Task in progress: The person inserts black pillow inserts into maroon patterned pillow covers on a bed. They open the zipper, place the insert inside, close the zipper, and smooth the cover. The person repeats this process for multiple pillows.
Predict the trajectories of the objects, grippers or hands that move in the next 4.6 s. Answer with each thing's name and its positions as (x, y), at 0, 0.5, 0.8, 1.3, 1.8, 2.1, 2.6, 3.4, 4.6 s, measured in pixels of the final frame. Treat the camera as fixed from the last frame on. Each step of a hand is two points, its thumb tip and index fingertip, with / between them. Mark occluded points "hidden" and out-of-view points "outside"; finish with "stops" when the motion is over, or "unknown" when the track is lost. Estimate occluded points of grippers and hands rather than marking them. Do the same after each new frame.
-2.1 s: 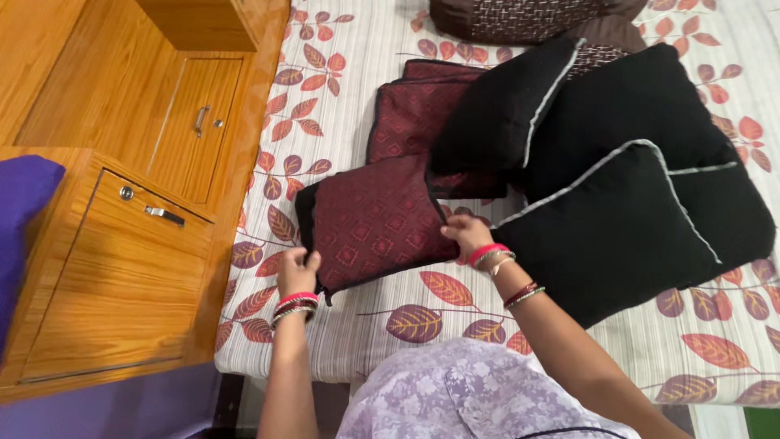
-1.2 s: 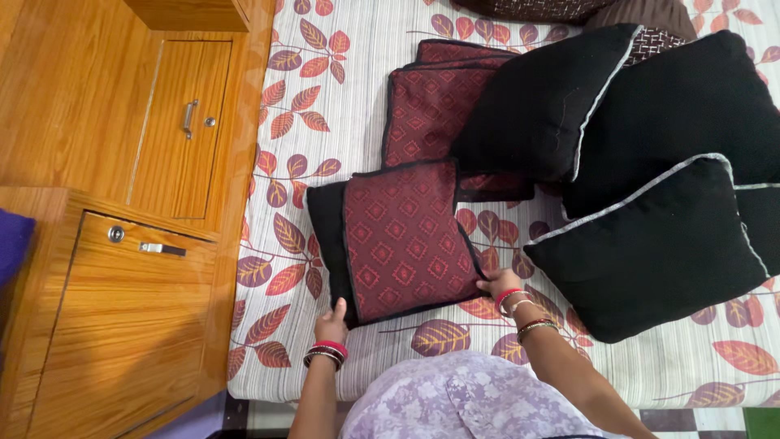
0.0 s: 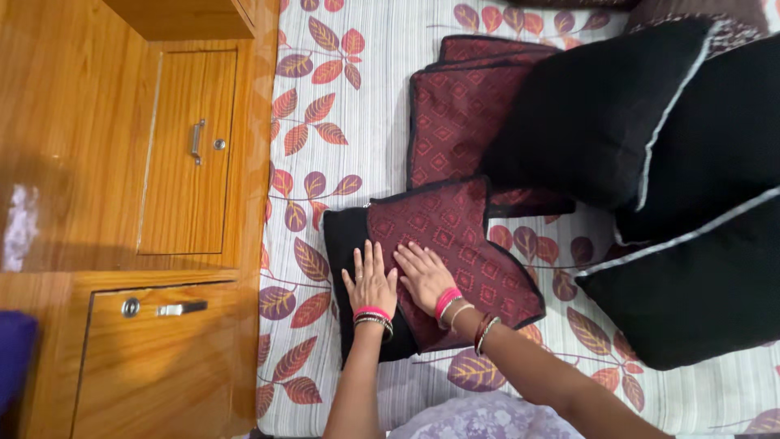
black pillow insert: (392, 280) (391, 281) (390, 284) (386, 294) (384, 311) (382, 314) (351, 311) (344, 334) (344, 334)
maroon patterned pillow cover: (451, 262) (446, 262) (441, 265) (445, 278) (467, 289) (474, 294) (484, 295) (504, 340) outside
left hand: (395, 271)/(377, 242) (381, 223)/(360, 206) (373, 212)/(356, 209) (365, 219)/(353, 231) (325, 255)/(321, 267) (305, 272)/(302, 281) (263, 332)/(255, 350) (460, 279)/(429, 244) (638, 352)/(627, 349)
right hand: (401, 280)/(395, 252) (393, 223)/(400, 196) (401, 207)/(412, 195) (416, 207)/(438, 206) (472, 206)/(493, 221) (492, 213)/(511, 227) (494, 248)/(508, 245) (504, 294)/(497, 282) outside

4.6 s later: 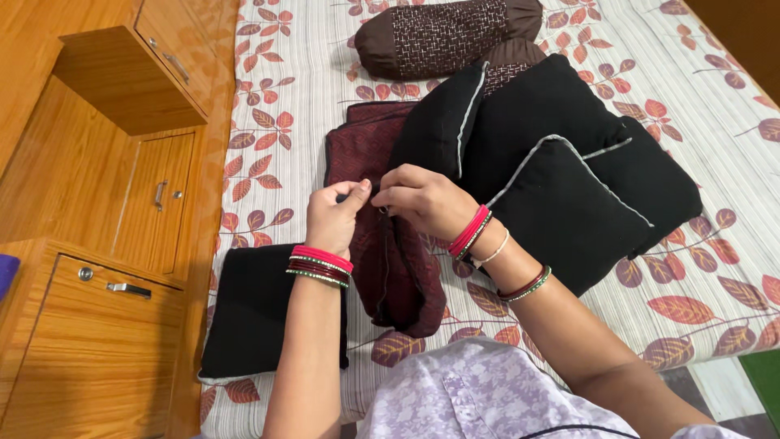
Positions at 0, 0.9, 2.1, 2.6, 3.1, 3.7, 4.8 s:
maroon patterned pillow cover: (396, 262) (408, 250) (391, 222) (383, 220) (352, 218) (300, 234) (342, 157)
left hand: (368, 182)/(373, 190) (369, 176)/(372, 185) (383, 188)/(366, 163) (365, 165)/(352, 155) (296, 151)/(282, 150) (247, 147)/(228, 141) (222, 144)/(221, 135)
right hand: (390, 211)/(377, 200) (389, 203)/(388, 206) (392, 205)/(404, 207) (392, 219)/(404, 221) (396, 237)/(400, 240) (385, 327)/(385, 320) (394, 92)/(390, 75)

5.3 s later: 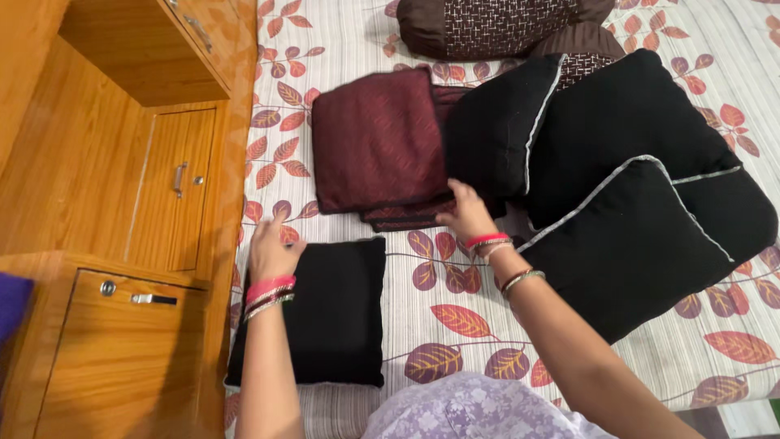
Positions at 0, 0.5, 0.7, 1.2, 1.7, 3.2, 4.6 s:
black pillow insert: (312, 312) (326, 311) (331, 307) (348, 301) (350, 281) (341, 303) (355, 294)
left hand: (303, 244)/(283, 217) (265, 311)/(249, 323) (280, 319)/(261, 327) (365, 309)/(344, 287) (349, 264)/(337, 244) (349, 281)/(335, 262) (374, 317)/(364, 297)
right hand: (440, 218)/(450, 182) (393, 294)/(404, 291) (387, 274)/(397, 277) (367, 308)/(354, 289) (350, 262)/(343, 241) (349, 278)/(340, 255) (379, 329)/(368, 305)

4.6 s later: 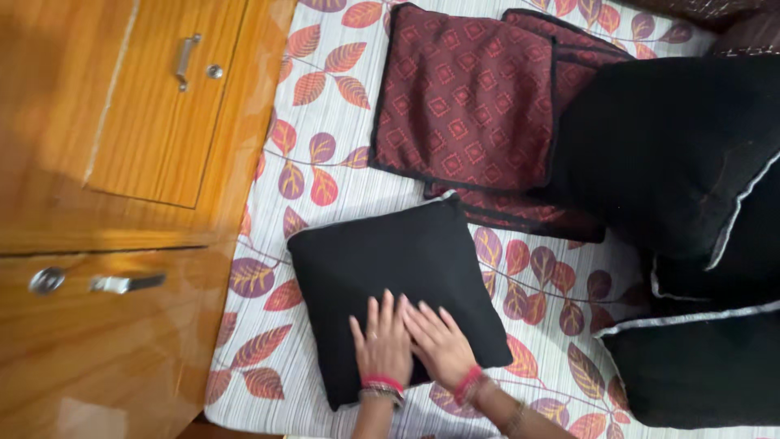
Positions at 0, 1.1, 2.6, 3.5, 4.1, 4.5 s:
maroon patterned pillow cover: (466, 100) (466, 100) (466, 100) (473, 101) (480, 89) (483, 84)
left hand: (410, 332)/(404, 300) (318, 268)/(302, 244) (388, 246)/(373, 214) (363, 234)/(345, 214) (427, 207)/(409, 181) (421, 235)/(425, 213)
right hand: (412, 347)/(407, 314) (494, 226)/(521, 210) (401, 245)/(400, 213) (513, 178)/(516, 191) (499, 156)/(510, 146) (518, 128)/(522, 106)

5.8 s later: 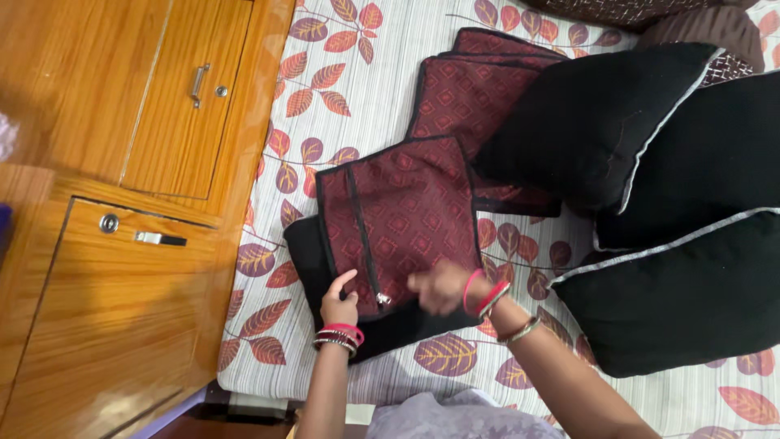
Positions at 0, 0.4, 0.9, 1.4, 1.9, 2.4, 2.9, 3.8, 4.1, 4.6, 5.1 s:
black pillow insert: (380, 287) (380, 287) (380, 287) (380, 287) (380, 287) (380, 287) (380, 287) (380, 287) (380, 287) (380, 287) (398, 300)
maroon patterned pillow cover: (397, 222) (410, 209) (354, 131) (354, 236) (353, 241) (351, 238) (349, 237) (351, 241) (348, 191) (341, 145) (342, 158)
left hand: (355, 292)/(351, 269) (366, 253)/(352, 241) (284, 180)/(233, 154) (397, 324)/(381, 312) (443, 257)/(432, 248) (426, 263)/(420, 267) (359, 278)/(356, 283) (293, 284)/(287, 295) (256, 181)/(252, 178) (279, 221)/(269, 226) (323, 294)/(326, 310)
right hand: (410, 282)/(421, 298) (413, 247)/(414, 222) (486, 135)/(472, 103) (459, 262)/(455, 257) (442, 258)/(450, 249) (441, 257)/(445, 254) (441, 256)/(445, 251) (428, 241)/(426, 232) (414, 154)/(412, 131) (448, 167)/(443, 165) (441, 250)/(454, 241)

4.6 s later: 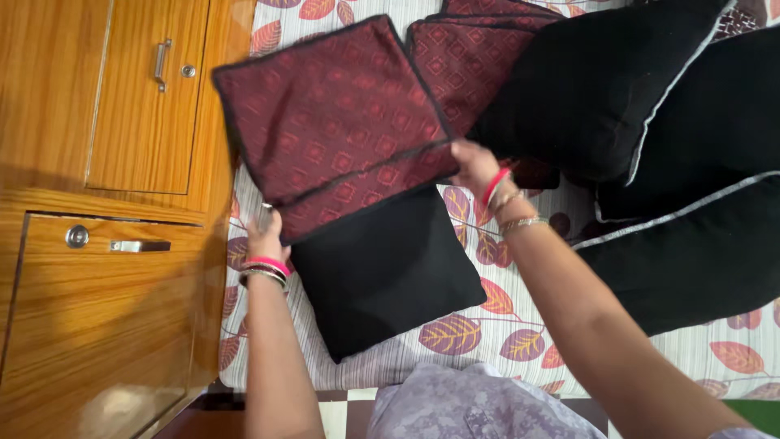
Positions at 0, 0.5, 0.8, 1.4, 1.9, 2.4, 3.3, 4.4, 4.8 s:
black pillow insert: (384, 268) (402, 286) (415, 289) (394, 232) (417, 248) (393, 212) (390, 227) (382, 234) (386, 250)
maroon patterned pillow cover: (335, 124) (336, 139) (336, 139) (337, 122) (346, 119) (341, 107) (342, 103) (339, 130) (342, 121)
left hand: (273, 212)/(262, 216) (325, 284)/(327, 297) (341, 302)/(356, 302) (289, 213)/(291, 211) (314, 199)/(314, 189) (308, 182)/(298, 184) (411, 146)/(409, 144) (288, 218)/(279, 211) (283, 211)/(284, 206)
right hand: (454, 147)/(448, 144) (446, 234)/(457, 222) (473, 253)/(474, 234) (433, 213)/(455, 184) (479, 243)/(482, 226) (415, 172)/(427, 151) (395, 185)/(392, 167) (442, 175)/(445, 180) (477, 236)/(464, 241)

